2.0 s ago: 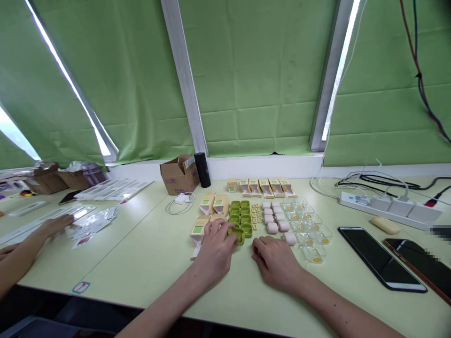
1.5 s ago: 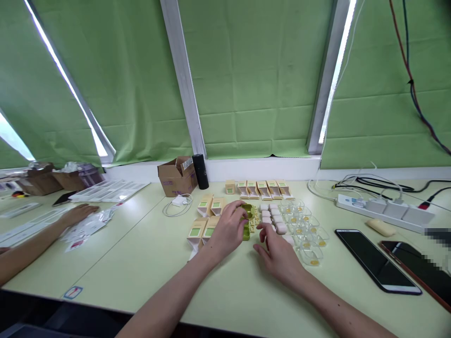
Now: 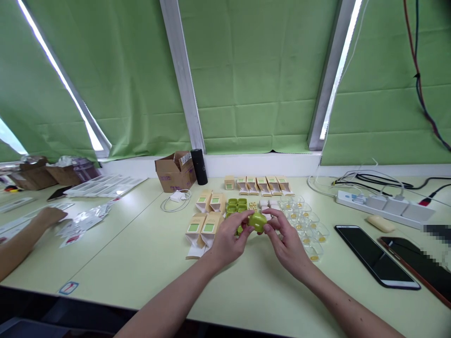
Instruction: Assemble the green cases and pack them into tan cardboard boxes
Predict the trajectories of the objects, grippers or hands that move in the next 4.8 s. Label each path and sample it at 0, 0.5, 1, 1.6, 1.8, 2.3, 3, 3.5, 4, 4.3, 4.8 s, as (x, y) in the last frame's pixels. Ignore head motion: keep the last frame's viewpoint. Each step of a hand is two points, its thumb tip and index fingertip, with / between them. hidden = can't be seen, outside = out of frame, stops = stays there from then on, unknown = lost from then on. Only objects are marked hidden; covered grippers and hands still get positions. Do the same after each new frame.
green square case: (257, 221) (259, 219) (259, 226) (240, 204) (240, 205) (240, 207) (243, 208) (250, 213) (252, 216) stops
left hand: (252, 227)/(254, 212) (248, 224)/(253, 213) (256, 233)/(259, 217) (238, 211)/(236, 197) (239, 213)/(236, 199) (240, 214)/(236, 200) (246, 216)/(238, 201) (250, 222)/(244, 206) (253, 225)/(247, 209) (253, 226)/(247, 209) (254, 229)/(248, 210)
right hand: (264, 226)/(262, 215) (262, 227)/(263, 214) (264, 223)/(259, 218) (258, 225)/(255, 228) (254, 226)/(253, 228) (256, 225)/(254, 227) (263, 214)/(269, 214) (266, 212)/(267, 211) (265, 215)/(265, 216) (266, 217)/(258, 215) (263, 217)/(256, 217)

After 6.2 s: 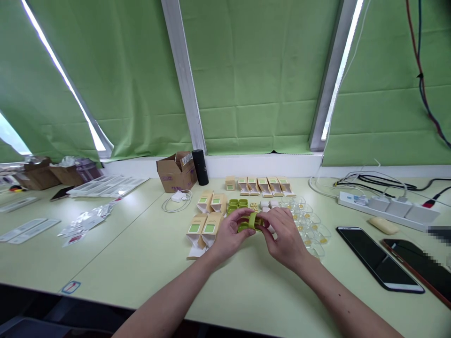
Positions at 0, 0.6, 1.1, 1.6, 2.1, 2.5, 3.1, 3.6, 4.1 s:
left hand: (256, 232)/(252, 212) (255, 230)/(253, 212) (251, 222)/(249, 223) (252, 222)/(249, 224) (252, 221)/(248, 224) (252, 221)/(248, 224) (252, 220)/(247, 224) (251, 219)/(246, 223) (253, 229)/(253, 210)
right hand: (263, 224)/(257, 221) (261, 227)/(255, 212) (260, 227)/(256, 214) (260, 229)/(255, 216) (260, 229)/(255, 215) (261, 228)/(255, 215) (262, 228)/(256, 215) (262, 227)/(257, 214) (264, 227)/(255, 210)

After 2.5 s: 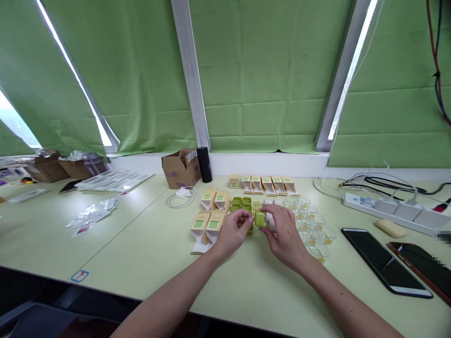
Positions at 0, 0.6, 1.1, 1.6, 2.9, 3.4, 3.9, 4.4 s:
left hand: (257, 218)/(252, 222) (257, 218)/(252, 222) (255, 216)/(250, 220) (258, 227)/(259, 207) (256, 225)/(259, 210) (257, 225)/(258, 209) (257, 225)/(258, 209) (255, 220)/(253, 210)

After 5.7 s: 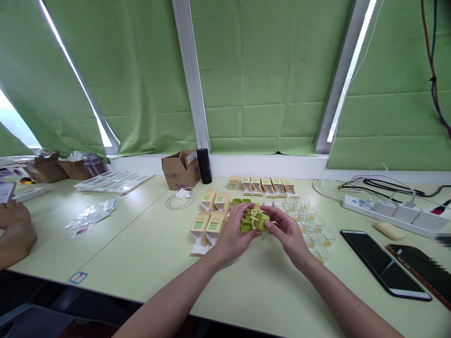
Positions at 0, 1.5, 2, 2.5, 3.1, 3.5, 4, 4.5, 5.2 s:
green square case: (258, 221) (246, 207) (246, 207) (247, 210) (249, 212) (249, 213) (252, 215) stops
pale pink rounded insert: hidden (285, 225) (268, 201) (267, 210) (263, 211) (261, 214) stops
left hand: (260, 231)/(255, 209) (246, 214)/(245, 201) (244, 211)/(246, 202) (245, 209)/(248, 201) (248, 212)/(249, 205) (251, 215)/(250, 206) (255, 218)/(250, 209) (258, 220)/(249, 214) (262, 225)/(252, 205)
right hand: (264, 222)/(261, 211) (287, 227)/(285, 223) (273, 201)/(268, 198) (264, 211)/(265, 201) (263, 210)/(263, 204) (260, 213)/(259, 209) (259, 213)/(259, 212) (259, 212)/(259, 212) (260, 212)/(258, 208)

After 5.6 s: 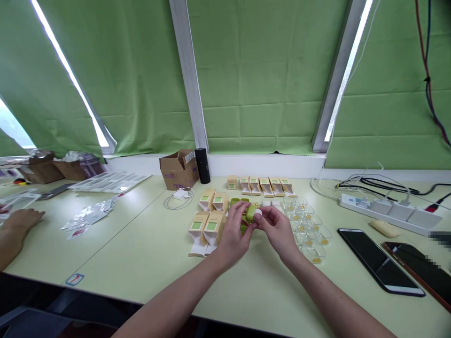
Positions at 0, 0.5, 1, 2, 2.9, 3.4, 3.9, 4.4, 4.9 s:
left hand: (253, 222)/(252, 205) (248, 215)/(245, 198) (253, 217)/(255, 204) (253, 216)/(252, 207) (255, 218)/(254, 206) (253, 217)/(252, 207) (253, 216)/(253, 204) (245, 214)/(253, 205) (247, 213)/(254, 208)
right hand: (256, 213)/(258, 213) (253, 220)/(258, 211) (257, 223)/(250, 212) (256, 223)/(248, 213) (257, 223)/(249, 208) (255, 223)/(248, 206) (255, 224)/(249, 208) stops

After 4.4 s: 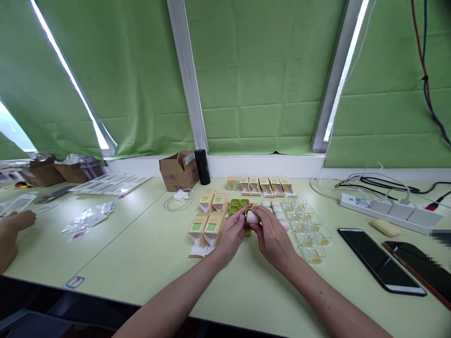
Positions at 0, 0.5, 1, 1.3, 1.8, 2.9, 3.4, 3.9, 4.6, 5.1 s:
green square case: (249, 216) (249, 217) (249, 217) (251, 216) (254, 212) (244, 212) (240, 207) (240, 206) (235, 204) (234, 199)
pale pink rounded insert: (252, 217) (253, 217) (252, 216) (252, 216) hidden (251, 212) (247, 208) (247, 208) (242, 205) (242, 199)
clear plastic cover: (314, 253) (314, 253) (314, 253) (314, 253) (314, 253) (314, 253) (314, 253) (315, 252) (271, 203) (269, 210)
left hand: (245, 214)/(252, 206) (246, 214)/(253, 208) (245, 213)/(251, 212) (245, 211)/(254, 211) (249, 218)/(248, 204) (248, 212)/(247, 212) (241, 207)/(245, 214) (240, 206)/(243, 213) (236, 204)/(240, 210) (236, 200)/(238, 203)
right hand: (255, 223)/(250, 211) (255, 222)/(250, 211) (253, 224)/(250, 210) (255, 223)/(257, 208) (262, 208)/(263, 207) (272, 204)/(265, 212) (315, 240)/(311, 237) (321, 251)/(320, 253) (278, 196)/(274, 199) (268, 208)/(269, 200)

